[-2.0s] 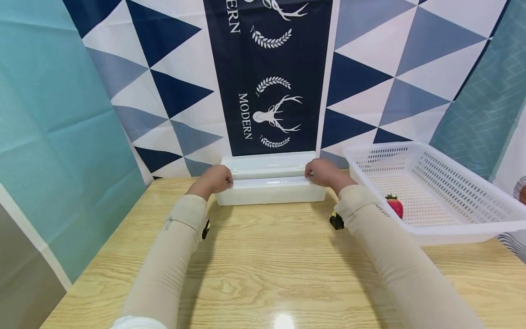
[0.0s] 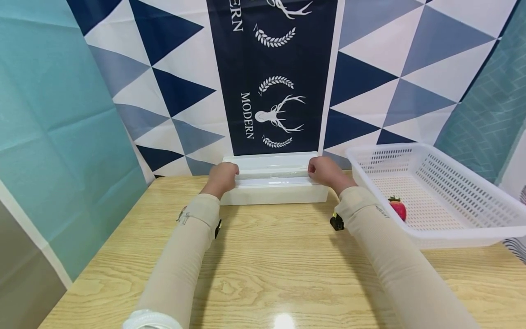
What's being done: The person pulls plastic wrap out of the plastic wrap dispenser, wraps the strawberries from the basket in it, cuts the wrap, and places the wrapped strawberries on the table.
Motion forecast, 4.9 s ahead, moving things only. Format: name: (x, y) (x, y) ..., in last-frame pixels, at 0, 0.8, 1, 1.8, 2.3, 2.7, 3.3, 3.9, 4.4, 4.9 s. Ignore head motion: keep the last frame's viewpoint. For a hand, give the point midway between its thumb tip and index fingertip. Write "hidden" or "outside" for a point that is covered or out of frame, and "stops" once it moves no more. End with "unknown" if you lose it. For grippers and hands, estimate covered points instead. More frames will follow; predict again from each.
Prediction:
clear plastic wrap sheet: (274, 175) (270, 173) (271, 172) (271, 166) (271, 163) (271, 160) (271, 156) (272, 151) (271, 147) (271, 144)
left hand: (243, 177) (233, 174) (233, 172) (231, 162) (229, 156) (227, 153) (224, 146) (221, 139) (219, 131) (216, 124)
right hand: (319, 174) (321, 176) (324, 174) (330, 157) (331, 151) (333, 145) (334, 138) (337, 130) (339, 124) (340, 116)

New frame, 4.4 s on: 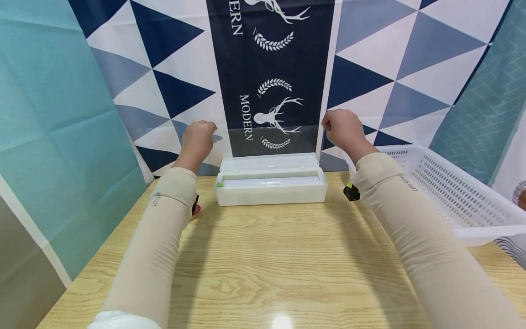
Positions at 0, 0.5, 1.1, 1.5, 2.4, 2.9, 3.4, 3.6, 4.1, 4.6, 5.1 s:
clear plastic wrap sheet: (270, 148) (269, 145) (270, 140) (270, 137) (270, 129) (270, 125) (270, 120) (270, 119) (272, 123) (278, 158) (282, 212)
left hand: (219, 132) (216, 126) (214, 115) (212, 108) (206, 95) (202, 86) (201, 77) (203, 74) (205, 86) (213, 147) (223, 244)
right hand: (336, 126) (337, 118) (340, 107) (342, 102) (346, 86) (349, 79) (352, 67) (354, 65) (360, 73) (378, 124) (378, 215)

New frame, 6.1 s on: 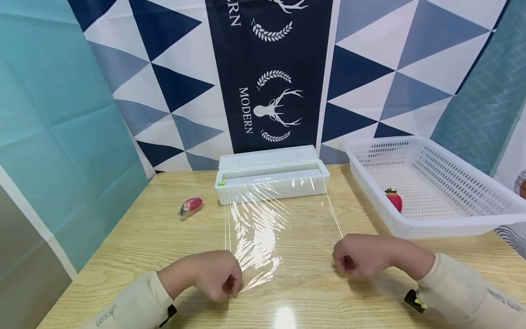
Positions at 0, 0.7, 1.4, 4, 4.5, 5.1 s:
red strawberry with green leaves: (394, 200) (394, 200) (394, 200) (394, 200) (399, 189) (403, 178)
left hand: (235, 296) (240, 302) (270, 266) (286, 264) stops
right hand: (356, 275) (369, 287) (376, 275) unknown

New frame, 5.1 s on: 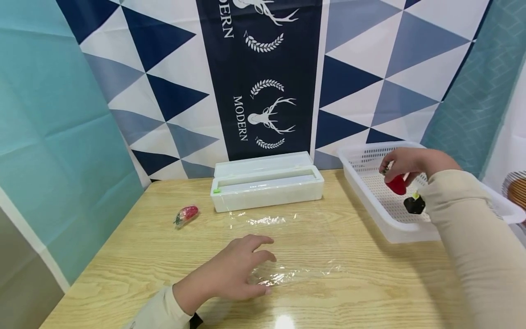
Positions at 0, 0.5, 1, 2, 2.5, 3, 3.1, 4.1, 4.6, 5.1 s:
red strawberry with green leaves: (395, 183) (382, 183) (350, 204) (285, 242) (278, 253) (276, 255) (276, 254) (281, 253) stops
left hand: (281, 275) (281, 275) (280, 275) (274, 274) (273, 275) (272, 275) (272, 276) (242, 295) (232, 293) (229, 280)
right hand: (391, 178) (373, 179) (343, 200) (292, 247) (287, 258) (283, 260) (282, 259) (326, 257) (354, 263) (356, 253)

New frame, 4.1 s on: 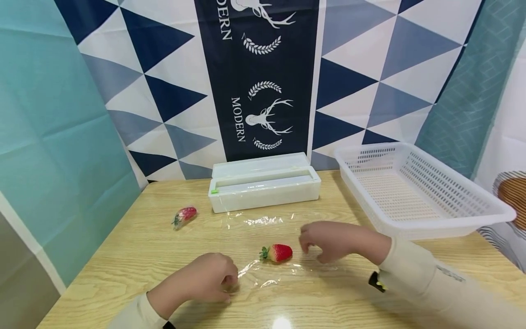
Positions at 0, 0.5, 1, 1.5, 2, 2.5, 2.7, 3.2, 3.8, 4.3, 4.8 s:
left hand: (240, 295) (231, 293) (227, 280) (226, 261) (229, 252) (230, 259) (230, 258) (233, 257) (239, 271) (250, 253) (271, 259)
right hand: (324, 256) (351, 262) (353, 251) (346, 237) (340, 236) (337, 240) (336, 239) (332, 241) (340, 248) (320, 248) (299, 258)

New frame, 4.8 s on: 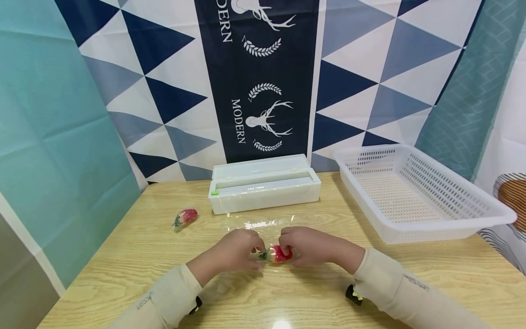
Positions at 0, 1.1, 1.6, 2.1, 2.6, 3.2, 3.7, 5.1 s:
clear plastic wrap sheet: (273, 235) (271, 232) (269, 228) (269, 226) (270, 223) (271, 220) (271, 217) (263, 215)
red strawberry with green leaves: (279, 253) (275, 248) (274, 240) (274, 237) (274, 234) (273, 231) (274, 225) (268, 220)
left hand: (271, 261) (270, 250) (268, 241) (265, 236) (277, 237) (277, 232) (276, 222) (260, 217)
right hand: (299, 260) (288, 247) (286, 236) (284, 230) (289, 237) (288, 229) (290, 222) (282, 216)

